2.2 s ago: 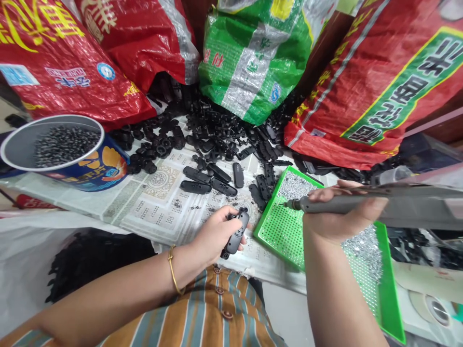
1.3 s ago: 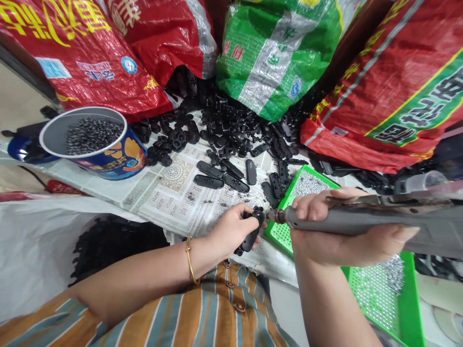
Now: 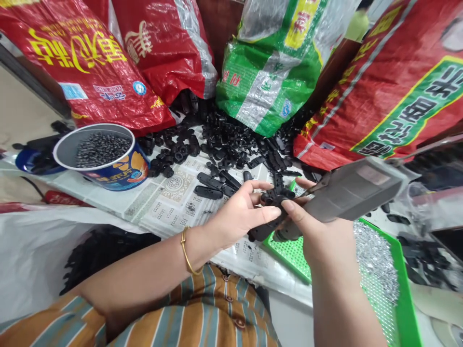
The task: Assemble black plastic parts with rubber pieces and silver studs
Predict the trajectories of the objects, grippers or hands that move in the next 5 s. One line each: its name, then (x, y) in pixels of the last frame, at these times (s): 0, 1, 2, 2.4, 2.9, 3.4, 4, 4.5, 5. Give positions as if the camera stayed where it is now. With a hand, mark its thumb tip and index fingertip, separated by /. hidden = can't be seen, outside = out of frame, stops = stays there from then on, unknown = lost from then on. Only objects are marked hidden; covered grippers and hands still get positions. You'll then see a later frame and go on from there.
grey electric screwdriver: (336, 198) (384, 215) (401, 218) (361, 231) (348, 233) (354, 244) outside hidden hidden
oblong black plastic assembly: (271, 212) (257, 210) (258, 219) (259, 225) (257, 225) (260, 223) (264, 220) (269, 227) (211, 220)
left hand: (277, 211)/(267, 189) (248, 220)/(244, 222) (248, 226)/(245, 227) (253, 230)/(251, 230) (255, 231)/(251, 230) (256, 229)/(252, 228) (253, 226)/(248, 227) (252, 242)/(252, 231) (204, 227)/(212, 220)
right hand: (286, 200)/(294, 203) (373, 207)/(345, 197) (397, 211)/(357, 198) (441, 243)/(347, 210) (397, 238)/(332, 219) (382, 261)/(320, 235) outside/(455, 256) unknown

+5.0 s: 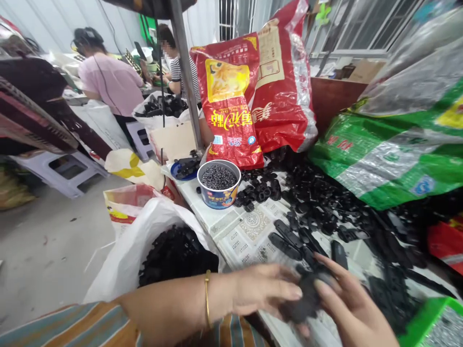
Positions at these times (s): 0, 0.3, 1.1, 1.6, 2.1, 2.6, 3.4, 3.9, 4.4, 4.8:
oblong black plastic assembly: (307, 294) (238, 240) (248, 238) (263, 255) (281, 280) (333, 324) outside outside outside outside
round black plastic socket piece: hidden hidden (258, 240) (272, 255) (293, 277) (340, 321) outside outside outside outside
left hand: (305, 300)/(302, 292) (238, 231)/(245, 236) (251, 239)/(256, 233) (265, 247)/(270, 252) (286, 263)/(291, 273) (340, 315)/(343, 323) outside outside outside outside

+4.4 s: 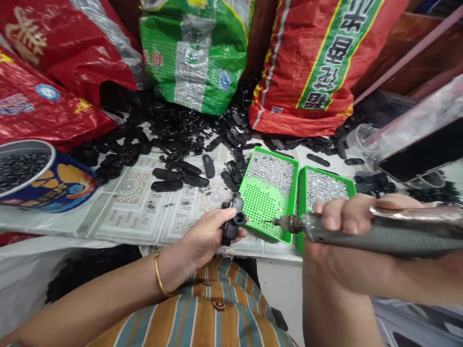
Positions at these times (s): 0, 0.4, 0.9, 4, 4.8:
grey electric screwdriver: (380, 232) (344, 209) (335, 219) (344, 179) (344, 179)
black plastic part with silver studs: hidden hidden hidden (175, 150) (163, 203)
left hand: (236, 209)/(239, 216) (235, 211)/(239, 219) (236, 210)/(232, 221) (180, 149)/(178, 156) (163, 190)/(164, 192)

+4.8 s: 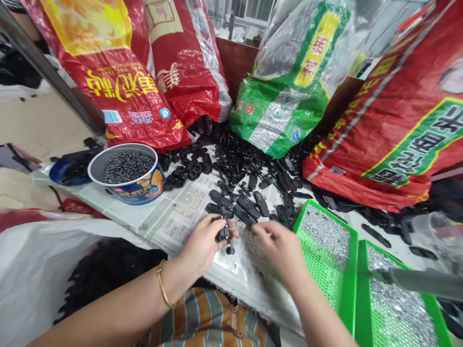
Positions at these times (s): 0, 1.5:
black plastic part with silver studs: (226, 234) (239, 240)
right hand: (255, 225)/(253, 225) (248, 235)/(248, 230)

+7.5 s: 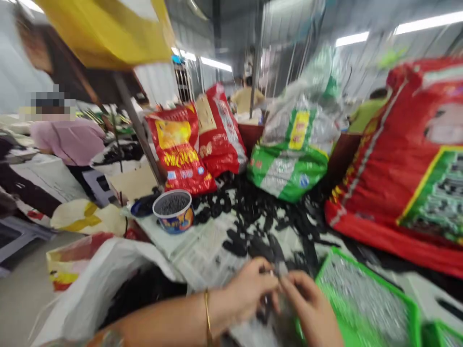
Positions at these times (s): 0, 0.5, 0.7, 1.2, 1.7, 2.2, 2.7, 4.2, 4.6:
black plastic part with silver studs: (266, 292) (258, 292) (250, 280) (240, 264) (237, 261) (247, 262) (242, 257) (245, 265) (246, 272)
left hand: (277, 283)/(278, 275) (264, 284)/(262, 272) (256, 269)/(254, 261) (242, 262)/(245, 263) (238, 260)/(240, 259) (251, 258)/(252, 256) (249, 266)/(247, 261) (248, 275)/(251, 271) (248, 278)/(251, 273)
right hand: (279, 281)/(283, 293) (272, 279)/(273, 286) (251, 285)/(256, 291) (286, 253)/(288, 255) (293, 251)/(291, 248) (261, 265)/(264, 257) (250, 267)/(260, 258) (248, 272)/(254, 282) (252, 281)/(256, 291)

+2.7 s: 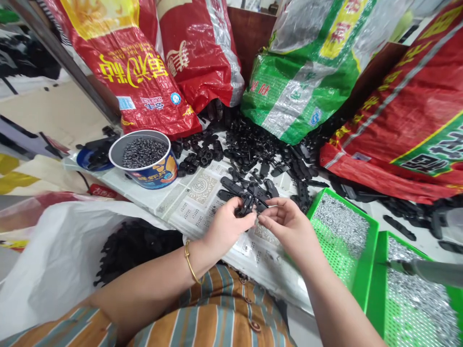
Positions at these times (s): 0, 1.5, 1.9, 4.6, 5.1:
black plastic part with silver studs: (247, 206) (252, 214) (252, 219) hidden hidden
left hand: (257, 215)/(253, 210) (256, 223)/(258, 219) (257, 226)/(259, 220) (230, 149)/(237, 145) (218, 138)/(225, 137)
right hand: (261, 217)/(268, 206) (256, 221)/(262, 228) (259, 227)/(263, 234) unknown

